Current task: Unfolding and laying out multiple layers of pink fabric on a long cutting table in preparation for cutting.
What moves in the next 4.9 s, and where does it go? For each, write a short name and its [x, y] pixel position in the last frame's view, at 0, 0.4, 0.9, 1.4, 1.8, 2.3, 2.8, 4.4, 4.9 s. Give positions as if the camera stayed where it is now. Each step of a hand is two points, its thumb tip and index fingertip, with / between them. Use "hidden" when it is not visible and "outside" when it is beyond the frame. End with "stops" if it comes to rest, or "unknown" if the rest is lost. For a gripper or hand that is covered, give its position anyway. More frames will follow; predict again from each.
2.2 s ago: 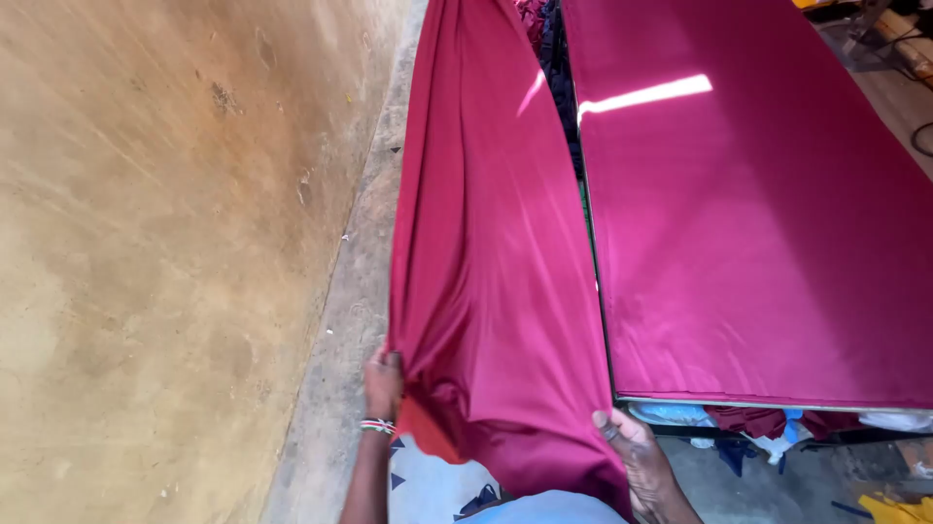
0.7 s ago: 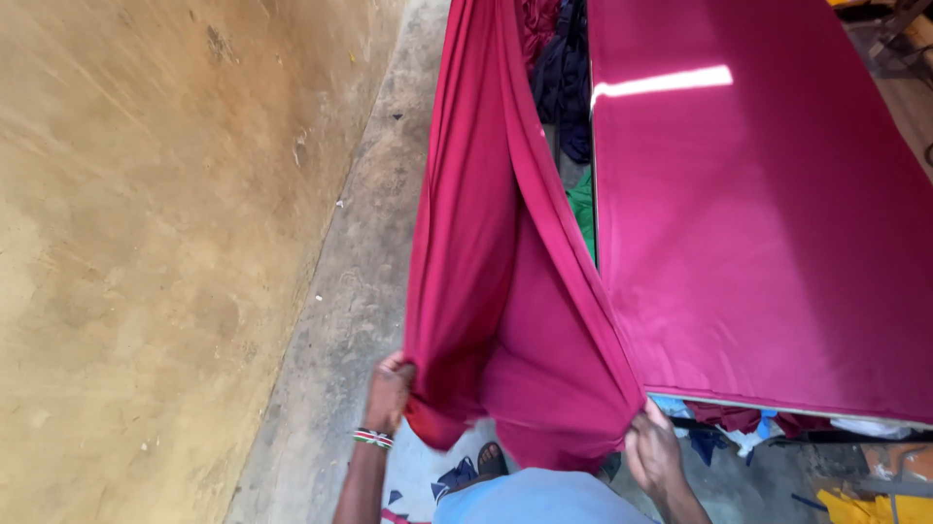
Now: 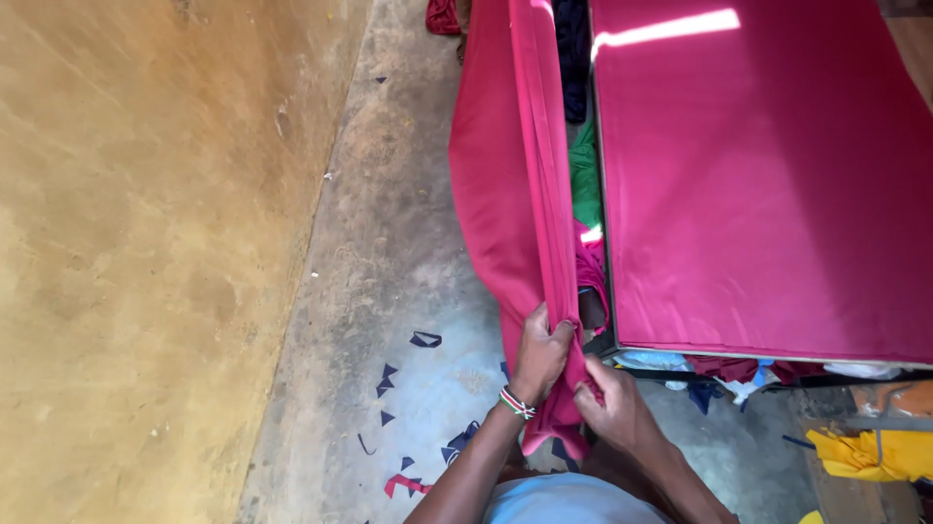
pink fabric sheet: [518, 204] [549, 230] [611, 238] [641, 238] [635, 230] [622, 231] [616, 263] [330, 153] [258, 125]
left hand: [570, 321]/[575, 318] [563, 307]/[561, 315] [636, 404]/[620, 395] [640, 363]/[636, 363] [653, 389]/[650, 384] [627, 379]/[632, 369] [618, 392]/[615, 382] unknown
right hand: [582, 387]/[585, 386] [644, 378]/[630, 351] [669, 413]/[660, 400] [666, 408]/[657, 390] [663, 409]/[659, 395] [641, 410]/[642, 400] [635, 410]/[635, 402] [548, 341]/[507, 350] [527, 328]/[521, 322]

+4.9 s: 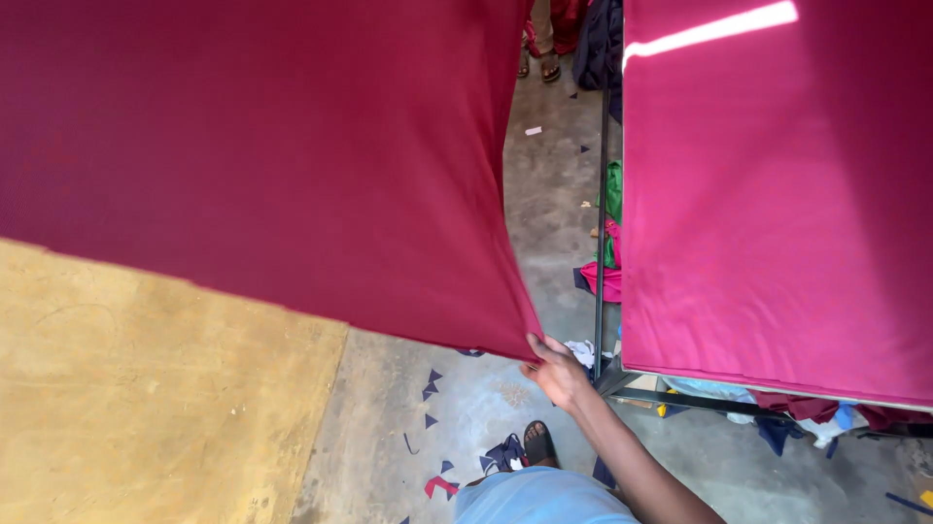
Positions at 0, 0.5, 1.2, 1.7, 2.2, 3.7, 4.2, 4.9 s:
pink fabric sheet: [292, 160] [485, 166] [842, 159] [856, 173] [809, 138] [881, 128] [909, 111] [873, 126]
right hand: [530, 340]/[527, 335] [755, 352]/[763, 342] outside outside outside outside outside outside

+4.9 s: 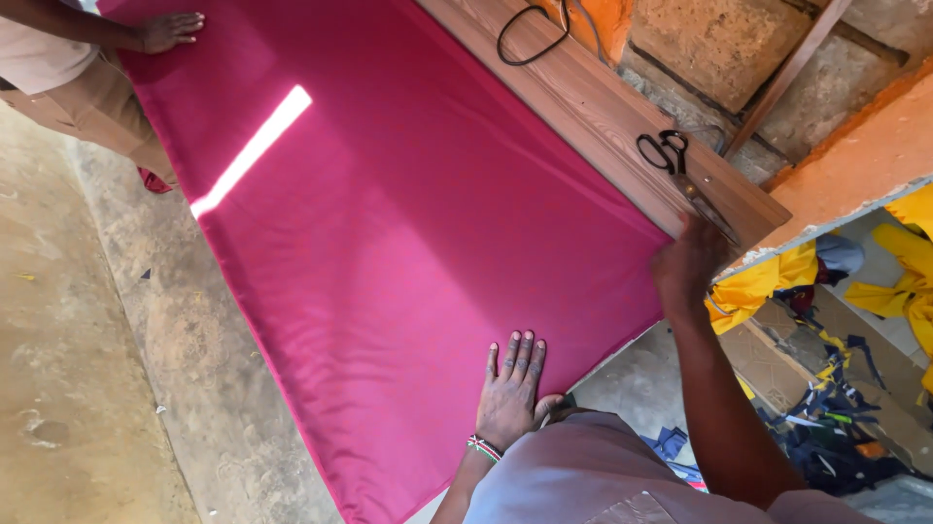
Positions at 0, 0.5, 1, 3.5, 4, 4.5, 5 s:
pink fabric sheet: [379, 233] [383, 223] [393, 213] [410, 159] [399, 185] [418, 235] [390, 241]
right hand: [670, 248]/[676, 215] [516, 183]/[524, 147] [604, 254]/[601, 217] [679, 269]/[668, 256] [679, 267]/[670, 250] [700, 284]/[728, 275] [551, 453]/[553, 450]

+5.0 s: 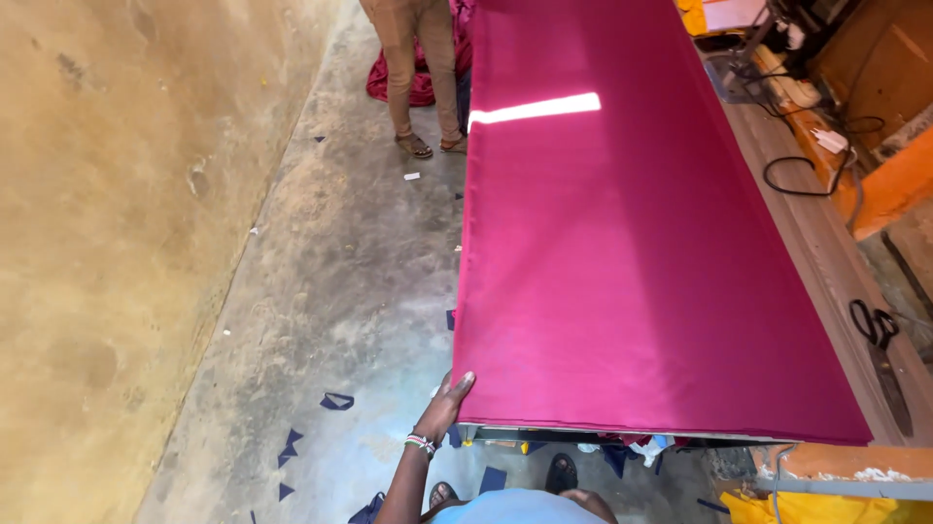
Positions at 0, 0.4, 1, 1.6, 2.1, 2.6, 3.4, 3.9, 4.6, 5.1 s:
right hand: [568, 496]/[563, 498] [572, 464]/[572, 463] [582, 481]/[583, 484] [570, 482]/[564, 488] [578, 448]/[579, 455] [565, 449]/[571, 451] [600, 460]/[596, 464] [547, 483]/[544, 489] outside [555, 498]/[554, 505]

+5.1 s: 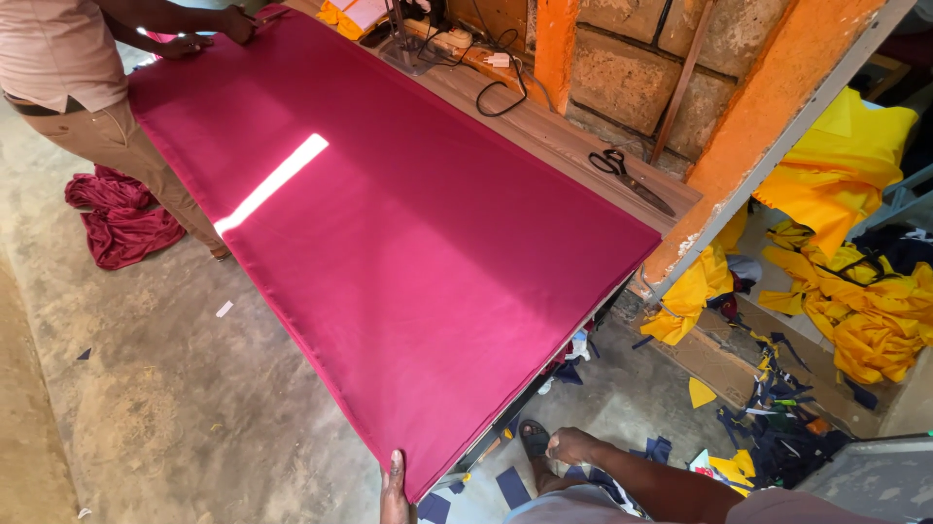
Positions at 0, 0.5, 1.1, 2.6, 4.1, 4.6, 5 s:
left hand: [394, 451]/[394, 443] [394, 451]/[393, 442] [396, 464]/[398, 447] [388, 465]/[381, 441] outside outside [194, 458]/[196, 438]
right hand: [546, 452]/[550, 457] [554, 454]/[552, 461] [558, 455]/[553, 460] [539, 454]/[542, 454] outside outside [209, 363]/[195, 347]

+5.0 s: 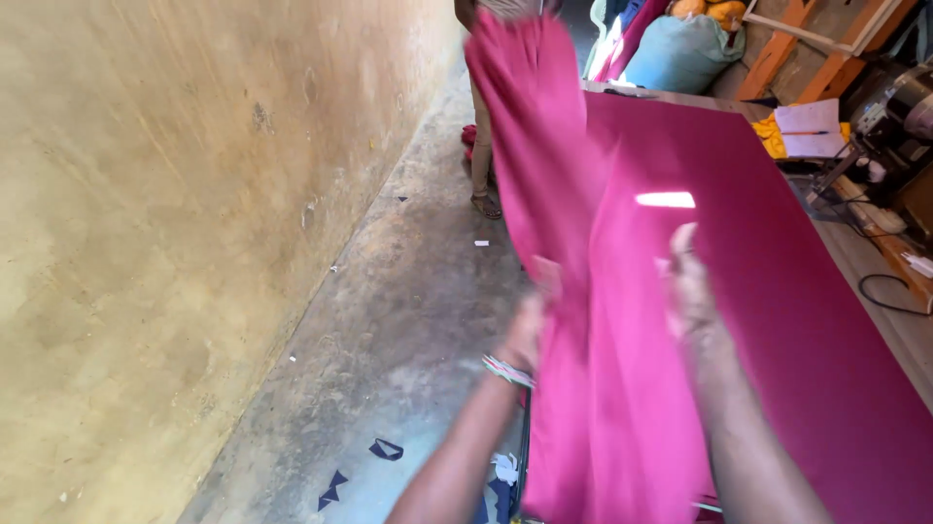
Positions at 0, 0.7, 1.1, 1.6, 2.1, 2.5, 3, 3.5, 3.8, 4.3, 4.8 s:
pink fabric sheet: [598, 291] [493, 306] [535, 315] [487, 318] [551, 292] [598, 239] [550, 291] [551, 277] [543, 289] [541, 270] [635, 273]
left hand: [536, 280]/[546, 272] [545, 481]/[541, 485] [485, 403]/[490, 411] [367, 371]/[365, 371] [411, 374]/[403, 394] [507, 387]/[487, 370] [506, 430]/[500, 418] [511, 407]/[514, 401] [516, 421]/[516, 415] [527, 436]/[522, 452] [563, 437]/[557, 459]
right hand: [662, 237]/[631, 226] [561, 392]/[556, 380] [552, 425]/[554, 422] [529, 512]/[537, 502] [551, 485]/[546, 493] [504, 514]/[512, 520] [543, 495]/[548, 512] [578, 431]/[579, 454] [573, 467]/[578, 484] [536, 471]/[553, 486] [568, 468]/[586, 480]

